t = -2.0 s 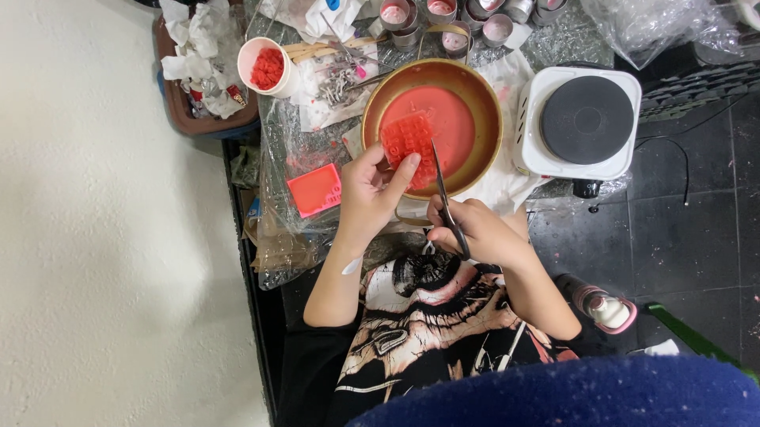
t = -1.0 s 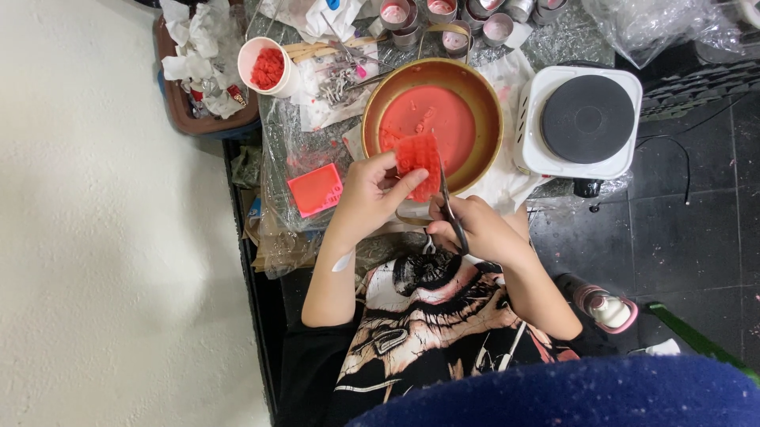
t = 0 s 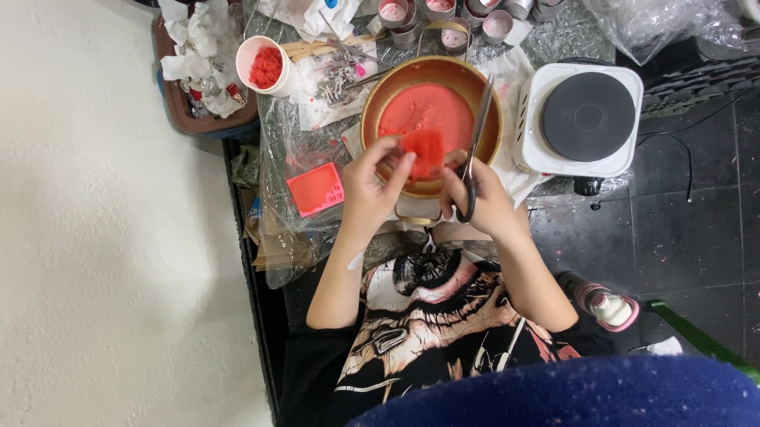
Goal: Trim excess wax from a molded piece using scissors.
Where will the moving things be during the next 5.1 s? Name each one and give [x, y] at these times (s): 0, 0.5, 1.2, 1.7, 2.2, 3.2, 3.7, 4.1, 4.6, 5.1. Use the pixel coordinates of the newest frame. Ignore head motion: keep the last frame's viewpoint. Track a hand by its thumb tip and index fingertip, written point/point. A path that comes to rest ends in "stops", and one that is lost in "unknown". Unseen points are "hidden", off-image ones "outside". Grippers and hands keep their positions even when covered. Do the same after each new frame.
black-handled scissors: [471, 157] [470, 165] [448, 202] [446, 207] [447, 203] [445, 218] [445, 224] [444, 223] [446, 224] [464, 205]
red molded wax sheet: [423, 154] [400, 135] [403, 157] [399, 156] [405, 155] [384, 148] [402, 144] [400, 142] [403, 144] [403, 148]
left hand: [414, 159]/[406, 144] [394, 143]/[385, 128] [398, 157]/[393, 139] [393, 155]/[390, 137] [400, 158]/[395, 138] [387, 148]/[357, 115] [405, 151]/[388, 119] [404, 148]/[389, 117] [406, 150]/[389, 124] [395, 149]/[372, 148]
right hand: [445, 173]/[441, 172] [451, 188]/[436, 187] [432, 240]/[445, 234] [438, 248]/[446, 241] [438, 243]/[445, 238] [437, 260]/[453, 248] [440, 261]/[449, 248] [442, 264]/[453, 249] [440, 263]/[456, 249] [446, 245]/[447, 229]

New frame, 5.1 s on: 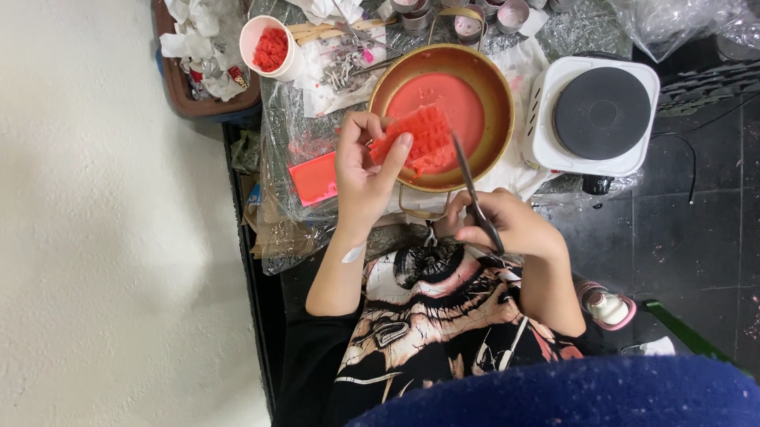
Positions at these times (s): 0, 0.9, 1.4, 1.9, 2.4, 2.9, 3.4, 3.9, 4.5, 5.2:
black-handled scissors: [474, 199] [515, 193] [517, 157] [463, 218] [465, 217] [465, 216] [471, 205] [486, 157] [496, 149] [450, 196]
red molded wax sheet: [414, 139] [438, 171] [430, 166] [406, 153] [406, 155] [407, 159] [365, 137] [376, 144] [420, 177] [419, 175]
left hand: [407, 139]/[382, 137] [440, 173]/[441, 147] [435, 171]/[438, 137] [415, 157]/[410, 118] [418, 160]/[415, 122] [419, 159]/[407, 124] [391, 138]/[362, 105] [379, 132]/[362, 104] [432, 173]/[419, 130] [428, 165]/[421, 132]
right hand: [454, 240]/[455, 224] [467, 168]/[474, 162] [477, 177]/[473, 169] [448, 244]/[458, 230] [448, 246]/[462, 229] [448, 239]/[465, 225] [448, 230]/[459, 214] [449, 181]/[450, 176] [448, 170]/[448, 167] [430, 236]/[439, 214]

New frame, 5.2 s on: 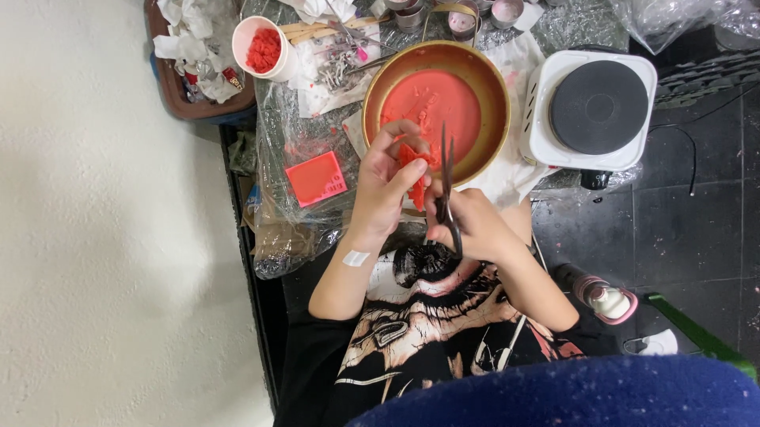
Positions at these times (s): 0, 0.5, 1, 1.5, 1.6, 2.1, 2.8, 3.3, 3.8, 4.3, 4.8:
black-handled scissors: [446, 196] [444, 200] [444, 199] [446, 197] [445, 200] [447, 200] [468, 170] [464, 146] [473, 150] [477, 158] [455, 205]
red molded wax sheet: [414, 176] [414, 178] [410, 179] [413, 181] [415, 182] [417, 182] [411, 165] [430, 158] [435, 169] [427, 165] [406, 150]
left hand: [423, 165]/[416, 132] [428, 166]/[425, 152] [425, 166]/[425, 155] [432, 166]/[428, 156] [432, 164]/[429, 160] [437, 166]/[433, 160] [438, 159]/[433, 151] [440, 139]/[441, 131] [264, 61]/[257, 58] [427, 158]/[430, 145] [408, 147]/[400, 125]
right hand: [427, 236]/[436, 214] [423, 237]/[426, 206] [422, 239]/[434, 216] [430, 237]/[435, 218] [430, 242]/[434, 218] [425, 238]/[432, 215] [429, 198]/[433, 184] [437, 171]/[440, 172] [445, 175]/[442, 174] [450, 181]/[443, 167] [445, 234]/[451, 234]

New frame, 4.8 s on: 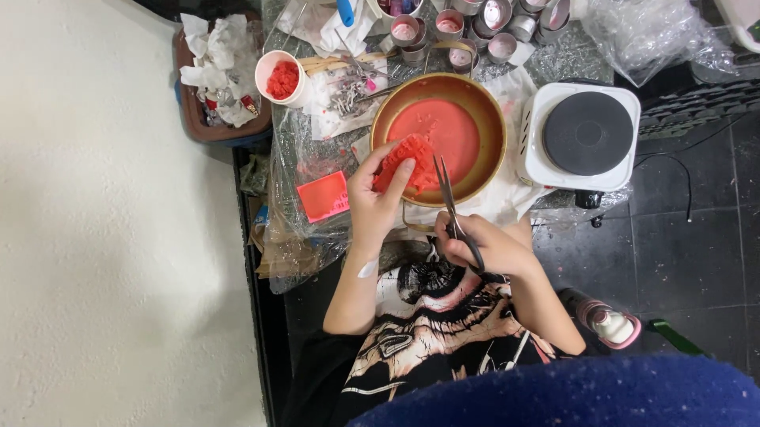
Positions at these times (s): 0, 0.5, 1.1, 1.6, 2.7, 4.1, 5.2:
black-handled scissors: [454, 218] [448, 217] [446, 216] [450, 226] [459, 235] [473, 225] [472, 216]
red molded wax sheet: [407, 166] [408, 165] [415, 164] [409, 164] [414, 167] [454, 162] [460, 162]
left hand: [410, 163]/[402, 143] [413, 161]/[405, 142] [419, 162]/[411, 144] [419, 165]/[395, 134] [409, 176]/[408, 166] [448, 169]/[443, 150] [430, 176]/[430, 157]
right hand: [444, 246]/[450, 247] [438, 248]/[448, 248] [439, 247]/[444, 247] [437, 255]/[452, 252] [457, 270]/[467, 261] [465, 256]/[479, 249] [470, 254]/[489, 247]

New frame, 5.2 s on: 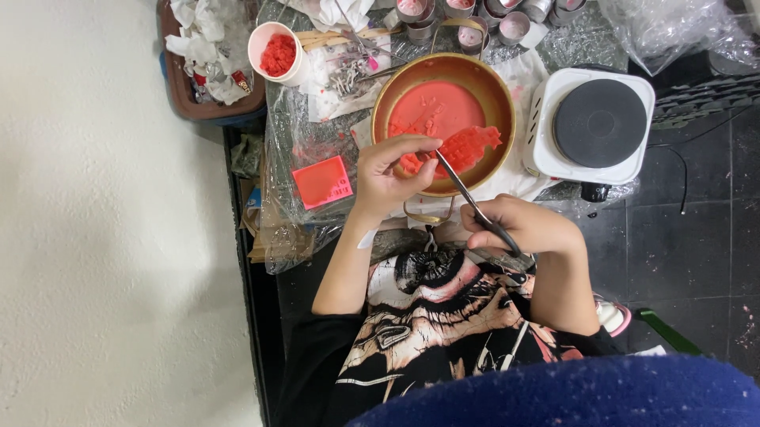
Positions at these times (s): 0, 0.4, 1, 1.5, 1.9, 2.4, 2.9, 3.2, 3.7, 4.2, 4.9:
black-handled scissors: [475, 206] [469, 205] [493, 167] [494, 144] [478, 151] [510, 141] [534, 137] [500, 140] [491, 151] [528, 153] [456, 208]
red molded wax sheet: [465, 149] [465, 151] [436, 133] [451, 154] [438, 160] [446, 178] [425, 179] [428, 177] [446, 168] [448, 147] [422, 130]
left hand: [433, 164]/[435, 144] [431, 159]/[434, 140] [409, 139]/[403, 131] [280, 59]/[273, 46] [410, 139]/[416, 124] [444, 166]/[444, 159] [424, 159]/[429, 153] [434, 159]/[434, 154] [439, 164]/[439, 154] [416, 157]/[422, 151] [419, 154]/[410, 136]
right hand: [472, 246]/[491, 239] [459, 241]/[476, 236] [475, 198]/[459, 194] [457, 166]/[460, 168] [443, 177]/[447, 182] [475, 158]/[470, 163] [481, 149]/[491, 153] [465, 155]/[480, 158] [461, 174]/[468, 166] [472, 158]/[487, 134] [436, 240]/[444, 235]

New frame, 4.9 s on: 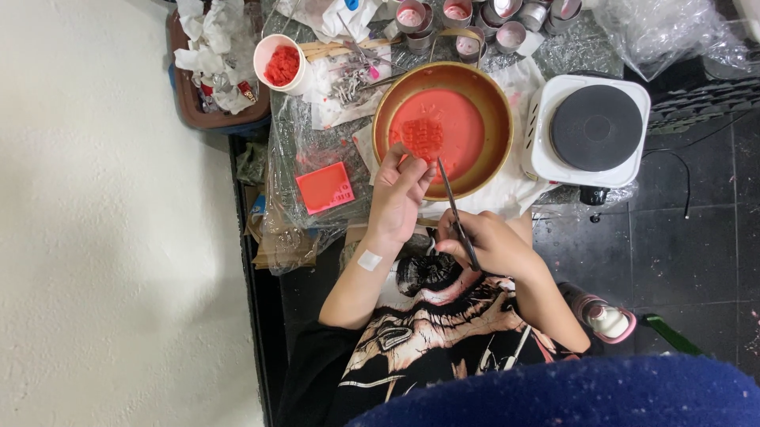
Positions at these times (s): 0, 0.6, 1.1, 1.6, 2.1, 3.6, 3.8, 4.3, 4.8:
black-handled scissors: [456, 216] [455, 221] [456, 222] [460, 224] [458, 226] [429, 233] [428, 231] [418, 213] [472, 193]
red molded wax sheet: [422, 140] [427, 147] [433, 153] [436, 158] [432, 151] [390, 169] [380, 167] [370, 170] [370, 170]
left hand: [419, 164]/[410, 146] [422, 167]/[411, 152] [427, 171]/[413, 158] [428, 175]/[415, 160] [419, 179]/[416, 161] [372, 190]/[378, 177] [363, 196]/[371, 182] [350, 185]/[353, 164] [278, 88]/[273, 85]
right hand: [437, 248]/[445, 242] [439, 252]/[444, 243] [441, 250]/[447, 243] [444, 253]/[457, 238] [451, 266]/[461, 254] [429, 273]/[441, 256] [432, 268]/[447, 255] [411, 243]/[433, 238] [459, 217]/[459, 225]

